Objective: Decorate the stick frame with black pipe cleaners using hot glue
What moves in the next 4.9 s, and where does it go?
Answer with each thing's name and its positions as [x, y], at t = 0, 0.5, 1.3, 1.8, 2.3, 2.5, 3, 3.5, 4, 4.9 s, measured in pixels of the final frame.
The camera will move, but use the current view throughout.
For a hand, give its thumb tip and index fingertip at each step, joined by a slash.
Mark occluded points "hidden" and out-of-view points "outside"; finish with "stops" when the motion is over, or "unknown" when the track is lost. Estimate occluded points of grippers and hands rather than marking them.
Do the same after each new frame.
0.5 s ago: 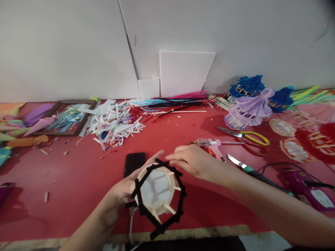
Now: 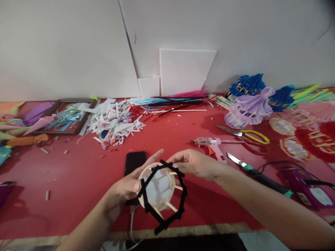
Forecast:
wooden stick frame with black pipe cleaner rim: [161, 192] [168, 181] [165, 182] [163, 174] [153, 154] [154, 155] [156, 155] [155, 155] [156, 156] [159, 156]
left hand: [143, 186]/[158, 152] [151, 180]/[161, 147] [145, 182]/[158, 147] [150, 178]/[155, 145] [145, 162]/[143, 139] [148, 163]/[143, 139] [150, 161]/[145, 140] [149, 161]/[144, 141] [150, 161]/[147, 143] [151, 162]/[150, 145]
right hand: [171, 167]/[165, 169] [182, 164]/[175, 165] [184, 158]/[185, 159] [203, 145]/[204, 152] [187, 160]/[186, 161] [187, 163]/[185, 165] [181, 161]/[177, 158] [186, 156]/[188, 158] [189, 163]/[192, 160] [192, 158]/[190, 158]

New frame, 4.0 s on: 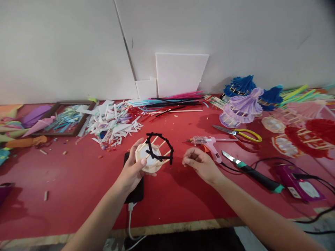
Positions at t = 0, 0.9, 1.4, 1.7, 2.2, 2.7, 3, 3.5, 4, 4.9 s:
wooden stick frame with black pipe cleaner rim: [153, 153] [155, 154] [148, 158] [146, 150] [149, 154] [149, 155] [148, 157] [152, 157] stops
left hand: [147, 158]/[144, 142] [148, 159]/[147, 144] [134, 168]/[143, 142] [139, 154]/[140, 147] [152, 160]/[138, 153] [137, 161]/[148, 151] [130, 167]/[151, 145] [141, 170]/[150, 150] [141, 170]/[151, 145] [155, 174]/[140, 153]
right hand: [184, 160]/[187, 157] [187, 155]/[185, 155] [142, 145]/[140, 123] [166, 123]/[164, 115] [164, 156]/[162, 156] [178, 143]/[180, 148] [190, 145]/[187, 150] [171, 163]/[174, 162] [177, 165]/[178, 172] [171, 167]/[172, 165]

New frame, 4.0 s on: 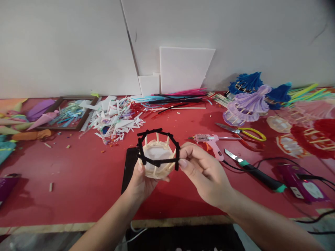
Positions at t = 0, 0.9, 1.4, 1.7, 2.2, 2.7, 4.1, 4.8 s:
wooden stick frame with black pipe cleaner rim: [158, 154] [157, 152] [156, 151] [166, 172] [159, 167] [144, 150] [146, 140] [151, 144]
scissors with yellow and red handles: [238, 130] [238, 130] [238, 130] [238, 130] [238, 130] [238, 130] [238, 129] [249, 123]
pink hot glue gun: [211, 141] [211, 141] [211, 141] [211, 141] [211, 141] [216, 142] [230, 141] [230, 141]
left hand: [144, 165]/[153, 141] [158, 169]/[142, 148] [156, 171]/[141, 146] [157, 196]/[155, 150] [145, 188]/[152, 150] [128, 150]/[149, 140] [130, 141]/[150, 138] [138, 143]/[155, 140]
right hand: [180, 160]/[181, 167] [173, 162]/[175, 161] [212, 173]/[210, 180] [223, 122]/[221, 135] [143, 104]/[145, 109] [211, 146]/[217, 147] [241, 128]/[241, 124] [262, 124]/[265, 121]

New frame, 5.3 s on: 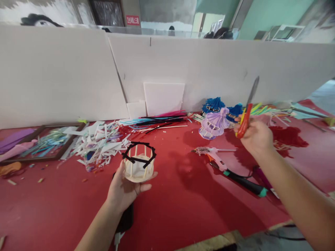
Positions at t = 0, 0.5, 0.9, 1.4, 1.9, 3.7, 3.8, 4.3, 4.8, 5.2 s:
wooden stick frame with black pipe cleaner rim: [139, 162] [136, 161] [136, 160] [136, 161] [138, 161] [139, 180] [139, 181] [141, 180] [142, 178] [147, 177]
scissors with yellow and red handles: [248, 108] [227, 115] [230, 102] [216, 99] [214, 149] hidden hidden [179, 181] [181, 173] [181, 171]
lilac pipe cleaner pavilion: [214, 123] [214, 123] [214, 123] [205, 119] stops
left hand: [127, 163]/[142, 159] [124, 162]/[139, 158] [124, 162]/[138, 158] [125, 161]/[138, 158] [126, 163]/[139, 158] [125, 178]/[129, 165] [126, 182]/[128, 168] [131, 184]/[135, 168] [133, 178]/[132, 161] [139, 177]/[139, 163]
right hand: [251, 110]/[241, 118] [219, 123]/[231, 121] [216, 108]/[229, 108] [213, 101]/[217, 101] [214, 156]/[221, 152] unknown

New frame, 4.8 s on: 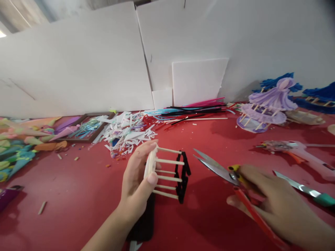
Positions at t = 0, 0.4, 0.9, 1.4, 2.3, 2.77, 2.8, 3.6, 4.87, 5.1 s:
wooden stick frame with black pipe cleaner rim: [166, 173] [174, 173] [184, 172] [185, 173] [175, 167] [183, 178] [183, 178] [180, 167] [174, 158] [173, 156]
scissors with yellow and red handles: [234, 178] [237, 175] [235, 170] [237, 173] [239, 173] [237, 174] [237, 174] [240, 174] [231, 171] [232, 174]
left hand: [153, 169]/[152, 147] [161, 170]/[161, 151] [176, 183]/[170, 152] [170, 178]/[169, 152] [160, 153]/[165, 151] [165, 157]/[175, 160] [165, 157]/[176, 161] [176, 169]/[172, 152] unknown
right hand: [225, 191]/[238, 185] [227, 188]/[238, 174] [230, 178]/[238, 170] [231, 180]/[245, 179] [232, 179]/[240, 165] [235, 175]/[240, 166] [236, 175]/[240, 167] [232, 190]/[242, 174] [230, 176]/[236, 170] [231, 179]/[240, 175]

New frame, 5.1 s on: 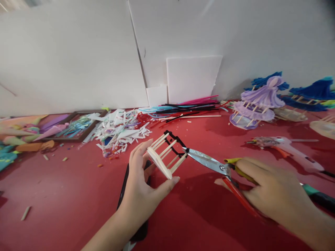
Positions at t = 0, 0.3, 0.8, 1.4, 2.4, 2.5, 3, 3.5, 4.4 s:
wooden stick frame with black pipe cleaner rim: [167, 154] [166, 152] [173, 159] [167, 153] [166, 154] [166, 153] [163, 150] [166, 154] [168, 156]
scissors with yellow and red handles: [225, 169] [226, 168] [236, 167] [230, 162] [228, 166] [228, 166] [233, 164] [230, 169] [232, 179]
left hand: [175, 178]/[153, 143] [173, 171]/[151, 142] [160, 156]/[169, 157] [160, 156]/[155, 157] [158, 158]/[150, 160] [158, 157]/[150, 160] [150, 148]/[155, 152] [164, 164]/[159, 146] [177, 174]/[148, 137]
right hand: [224, 174]/[232, 170] [222, 176]/[233, 172] [227, 181]/[239, 172] [229, 168]/[236, 159] [232, 169]/[237, 167] [229, 172]/[237, 169] [224, 177]/[235, 168] [222, 182]/[231, 169] [223, 185]/[235, 177]

